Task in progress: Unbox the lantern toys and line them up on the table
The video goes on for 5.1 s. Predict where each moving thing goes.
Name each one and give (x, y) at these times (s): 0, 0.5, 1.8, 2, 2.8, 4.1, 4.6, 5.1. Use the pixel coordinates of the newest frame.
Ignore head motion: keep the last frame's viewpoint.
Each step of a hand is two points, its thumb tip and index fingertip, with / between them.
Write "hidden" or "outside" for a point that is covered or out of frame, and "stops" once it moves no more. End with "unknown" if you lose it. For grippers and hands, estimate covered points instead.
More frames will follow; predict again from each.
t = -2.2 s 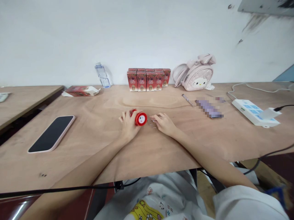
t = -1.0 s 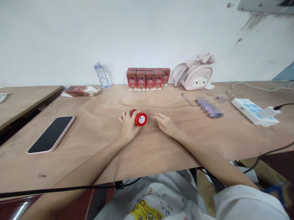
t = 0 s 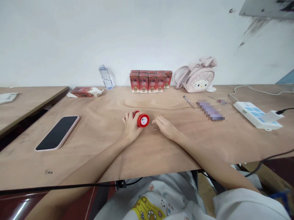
red toy lantern: (141, 119) (143, 120) (145, 123) (145, 123) (142, 119) (133, 114) (136, 115) (138, 115)
left hand: (143, 122)/(144, 114) (148, 124)/(146, 115) (149, 125)/(148, 117) (149, 125)/(148, 117) (146, 122)/(145, 113) (131, 108)/(132, 110) (135, 110)/(135, 111) (136, 110)/(138, 111)

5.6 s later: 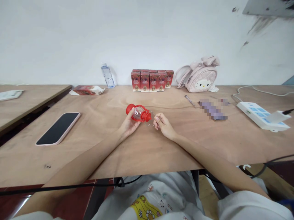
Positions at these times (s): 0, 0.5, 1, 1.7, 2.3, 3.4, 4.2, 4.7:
red toy lantern: (138, 113) (137, 113) (138, 113) (139, 114) (140, 116) (139, 115) (141, 112) (146, 114)
thin wire lantern handle: (150, 121) (149, 121) (150, 120) (151, 123) (151, 124) (152, 123) (157, 115) (155, 115)
left hand: (135, 107)/(139, 108) (133, 107)/(139, 108) (134, 107)/(139, 109) (136, 107)/(143, 111) (139, 108)/(143, 112) (138, 107)/(141, 111) (141, 110)/(139, 109) (149, 121)/(142, 115)
right hand: (155, 116)/(156, 120) (154, 118)/(155, 121) (156, 118)/(157, 121) (156, 118)/(156, 122) (154, 119)/(155, 123) (155, 116)/(156, 120) (160, 111)/(162, 111) (157, 124)/(150, 123)

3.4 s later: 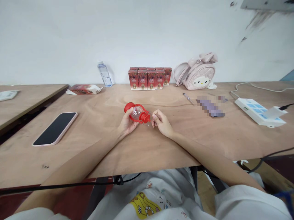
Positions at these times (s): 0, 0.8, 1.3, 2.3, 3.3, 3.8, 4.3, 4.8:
red toy lantern: (137, 113) (139, 111) (144, 113) (146, 115) stops
thin wire lantern handle: (150, 121) (155, 113) (153, 114) (147, 115) stops
left hand: (135, 105)/(138, 110) (138, 109)/(137, 108) (147, 120)/(140, 113) (132, 111)/(134, 107) (103, 96)/(97, 92) (105, 96)/(100, 88) (109, 96)/(107, 90) (145, 124)/(144, 122)
right hand: (152, 114)/(154, 118) (158, 109)/(160, 109) (154, 122)/(148, 121) (150, 128)/(140, 122) (148, 122)/(149, 110) (147, 123)/(153, 105) (147, 124)/(153, 105) (146, 123)/(147, 112)

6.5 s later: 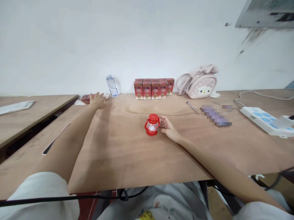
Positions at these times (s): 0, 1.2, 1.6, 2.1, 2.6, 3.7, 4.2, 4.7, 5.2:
red toy lantern: (153, 125) (155, 156) (154, 168) (171, 115) (181, 112) stops
open red cardboard box: (91, 99) (157, 110) (156, 111) (153, 111) (153, 110) (150, 112) (152, 112) stops
left hand: (106, 104)/(106, 100) (150, 121)/(153, 121) (151, 121)/(151, 119) (152, 120)/(150, 117) (151, 121)/(152, 114) (151, 121)/(151, 116) (153, 124)/(155, 117) (149, 124)/(155, 118) (155, 126)/(155, 120)
right hand: (162, 132)/(158, 117) (161, 119)/(164, 115) (168, 166)/(143, 165) (169, 122)/(173, 112) (180, 118)/(189, 109) (161, 124)/(153, 119) (160, 121)/(157, 120) (159, 121)/(156, 121) (162, 121)/(159, 122)

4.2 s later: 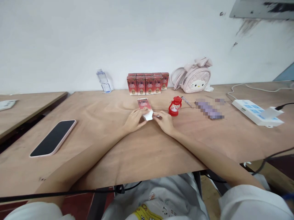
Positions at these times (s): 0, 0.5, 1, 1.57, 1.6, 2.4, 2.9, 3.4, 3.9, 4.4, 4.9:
right hand: (154, 117)/(152, 116) (153, 117)/(151, 117) (156, 116)/(154, 118) (156, 117)/(152, 117) (156, 117)/(152, 118) (157, 115)/(154, 117) (155, 115)/(157, 112) (155, 116)/(157, 114) (159, 115)/(154, 116) (149, 121)/(151, 119) (151, 119)/(153, 120)

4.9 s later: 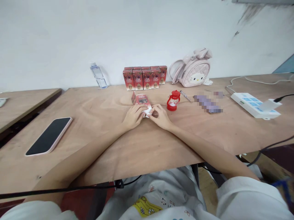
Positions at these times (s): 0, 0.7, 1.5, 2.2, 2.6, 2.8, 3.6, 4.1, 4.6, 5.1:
right hand: (148, 115)/(150, 115) (148, 115)/(150, 115) (147, 116)/(150, 115) (148, 117)/(150, 116) (147, 116)/(149, 115) (147, 115)/(150, 109) (147, 114)/(148, 107) stops

